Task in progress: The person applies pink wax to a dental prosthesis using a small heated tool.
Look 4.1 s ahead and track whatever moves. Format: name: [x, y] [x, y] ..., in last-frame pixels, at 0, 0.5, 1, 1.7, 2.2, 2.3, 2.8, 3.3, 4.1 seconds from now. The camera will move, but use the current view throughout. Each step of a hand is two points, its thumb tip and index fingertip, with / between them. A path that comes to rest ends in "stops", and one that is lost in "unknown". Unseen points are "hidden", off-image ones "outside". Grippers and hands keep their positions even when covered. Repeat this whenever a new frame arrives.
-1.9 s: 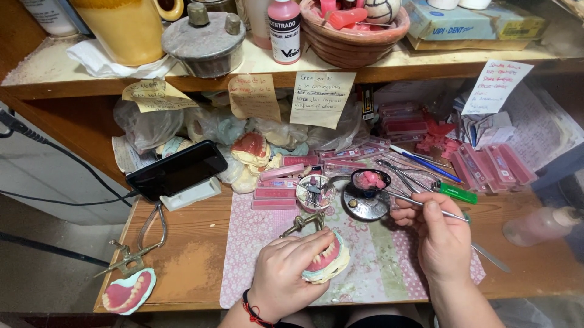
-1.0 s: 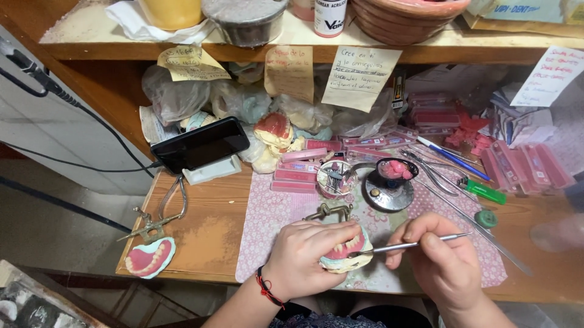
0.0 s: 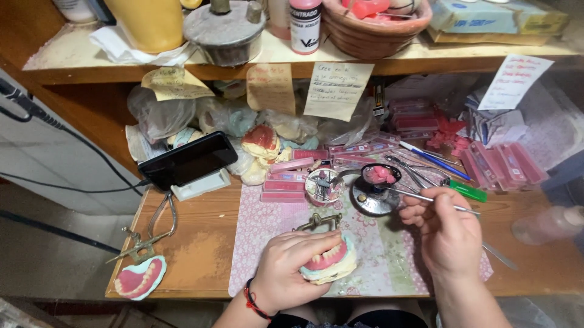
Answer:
metal wax spatula: [429, 200] [431, 198] [427, 225] [396, 256] [393, 252] [394, 249] [434, 192] [430, 194] [391, 246]
left hand: [325, 275]/[338, 241] [328, 277]/[339, 244] [337, 279]/[338, 246] [337, 283]/[338, 250] stops
right hand: [441, 193]/[423, 195] [441, 192]/[426, 192] [444, 220]/[425, 223] [407, 251]/[394, 257] [401, 242]/[391, 250] [404, 239]/[393, 249] [445, 186]/[425, 186] [441, 187]/[423, 188] [401, 234]/[390, 242]

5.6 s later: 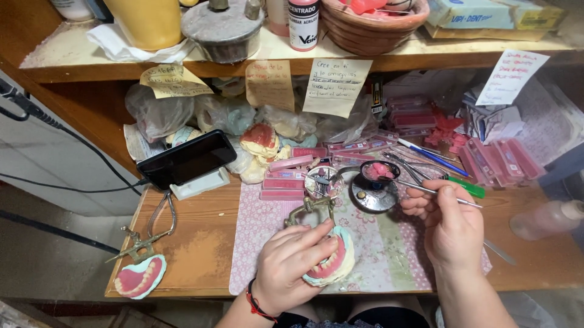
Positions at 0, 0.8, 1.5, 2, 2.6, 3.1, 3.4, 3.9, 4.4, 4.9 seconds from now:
metal wax spatula: [433, 191] [407, 254] [376, 285] [370, 277] [439, 198] [424, 191] [422, 200] [400, 258] [406, 253] [424, 189]
left hand: [331, 269]/[335, 242] [330, 268]/[337, 246] [329, 265]/[338, 243] [333, 266]/[339, 241] [326, 261]/[335, 233] [320, 266]/[338, 229] [320, 263]/[337, 240] [314, 270]/[339, 247] [318, 271]/[340, 244] [320, 267]/[336, 244]
right hand: [444, 185]/[425, 186] [421, 257]/[401, 248] [378, 310]/[375, 290] [370, 309]/[367, 283] [446, 192]/[432, 192] [435, 185]/[421, 188] [444, 196]/[426, 197] [412, 256]/[394, 258] [419, 251]/[404, 256] [439, 181]/[422, 185]

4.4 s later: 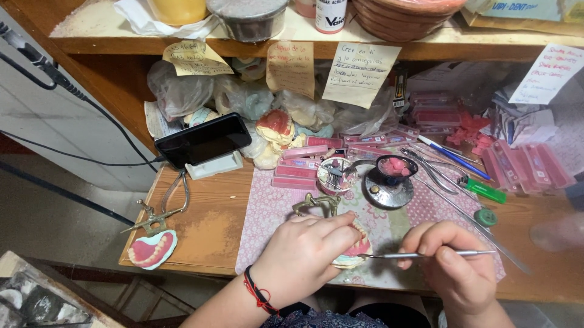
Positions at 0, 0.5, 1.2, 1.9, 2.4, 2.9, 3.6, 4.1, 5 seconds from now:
denture model on brass articulator: [348, 243] [347, 242] [350, 245] [351, 247] [350, 244] [342, 241] [346, 239] [347, 237] [359, 218]
metal wax spatula: [427, 254] [449, 190] [416, 248] [411, 261] [413, 264] [386, 242] [384, 234] [439, 222] [462, 201]
left hand: [331, 263]/[356, 239] [333, 260]/[351, 238] [338, 261]/[357, 238] [335, 263]/[357, 242] [335, 264]/[353, 238] [332, 266]/[345, 234] [328, 261]/[334, 233] [326, 253]/[335, 235] [351, 235]/[347, 217]
right hand: [442, 253]/[425, 256] [466, 182]/[447, 184] [434, 242]/[415, 249] [424, 260]/[402, 261] [428, 268]/[403, 265] [359, 273]/[372, 239] [368, 258]/[376, 236] [427, 227]/[418, 221] [462, 202]/[455, 193]

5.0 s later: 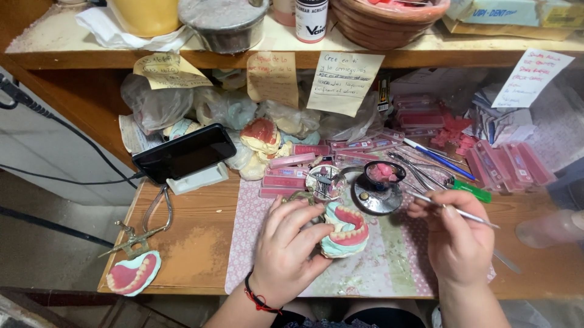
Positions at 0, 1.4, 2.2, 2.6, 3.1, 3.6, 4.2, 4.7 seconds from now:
metal wax spatula: [443, 206] [434, 191] [402, 256] [417, 252] [419, 251] [417, 239] [399, 259] [437, 189]
left hand: [335, 246]/[331, 228] [329, 244]/[327, 227] [327, 245]/[327, 229] [328, 246]/[327, 230] [327, 249]/[328, 232] [339, 262]/[328, 233] [339, 261]/[330, 233] [320, 241]/[318, 236]
right hand: [443, 207]/[436, 198] [437, 188]/[429, 185] [408, 260]/[396, 254] [421, 256]/[410, 253] [422, 254]/[413, 252] [426, 240]/[414, 240] [412, 263]/[399, 259] [443, 185]/[431, 184]

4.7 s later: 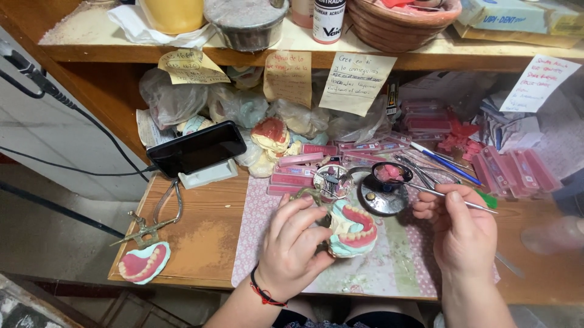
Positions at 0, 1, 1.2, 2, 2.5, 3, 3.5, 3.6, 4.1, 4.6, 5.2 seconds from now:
denture model on brass articulator: [349, 228] [342, 220] [342, 220] [345, 226] [350, 253] [350, 256] [351, 258] [352, 260] [338, 259] [317, 241] [321, 242]
metal wax spatula: [444, 195] [384, 274] [378, 281] [420, 231] [384, 241] [396, 242] [401, 246] [402, 248] [381, 248] [452, 214] [449, 202]
left hand: [327, 242]/[326, 236] [325, 234]/[325, 231] [322, 236]/[325, 232] [328, 242]/[321, 231] [340, 269]/[324, 247] [342, 260]/[324, 210] [325, 269]/[325, 246] [323, 270]/[337, 217] [308, 251]/[323, 217] [300, 216]/[322, 221] [307, 225]/[318, 207]
right hand: [451, 191]/[439, 190] [383, 284]/[373, 268] [376, 292]/[367, 277] [421, 254]/[406, 235] [361, 295]/[375, 236] [347, 301]/[389, 244] [346, 306]/[395, 254] [349, 309]/[398, 255] [330, 294]/[374, 256] [449, 214]/[444, 194] [454, 200]/[442, 195]

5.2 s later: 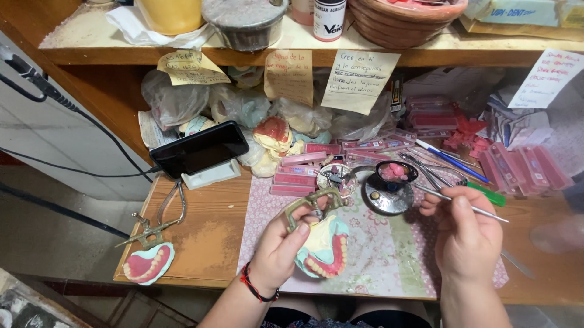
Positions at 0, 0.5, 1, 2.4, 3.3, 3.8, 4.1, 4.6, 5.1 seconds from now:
denture model on brass articulator: [321, 241] [322, 246] [320, 245] [318, 244] [317, 246] [316, 247] [315, 245] [308, 236] [318, 224]
metal wax spatula: [454, 200] [399, 244] [402, 258] [454, 197] [402, 275] [400, 265] [454, 226] [436, 194] [454, 252]
round metal alcohol burner: [388, 196] [388, 196] [388, 196] [388, 196] [388, 196] [388, 196] [388, 196] [389, 196] [390, 212]
left hand: [307, 224]/[319, 206] [311, 225]/[324, 205] [306, 223]/[318, 206] [305, 221]/[312, 209] [306, 224]/[311, 208] [305, 225]/[311, 207] [303, 224]/[311, 206] [284, 213]/[300, 195] [291, 208]/[302, 186]
right hand: [459, 198]/[446, 193] [404, 245]/[390, 242] [408, 265]/[396, 255] [457, 194]/[448, 191] [404, 284]/[387, 269] [403, 274]/[388, 261] [466, 230]/[455, 225] [441, 178]/[438, 193] [461, 233]/[457, 253]

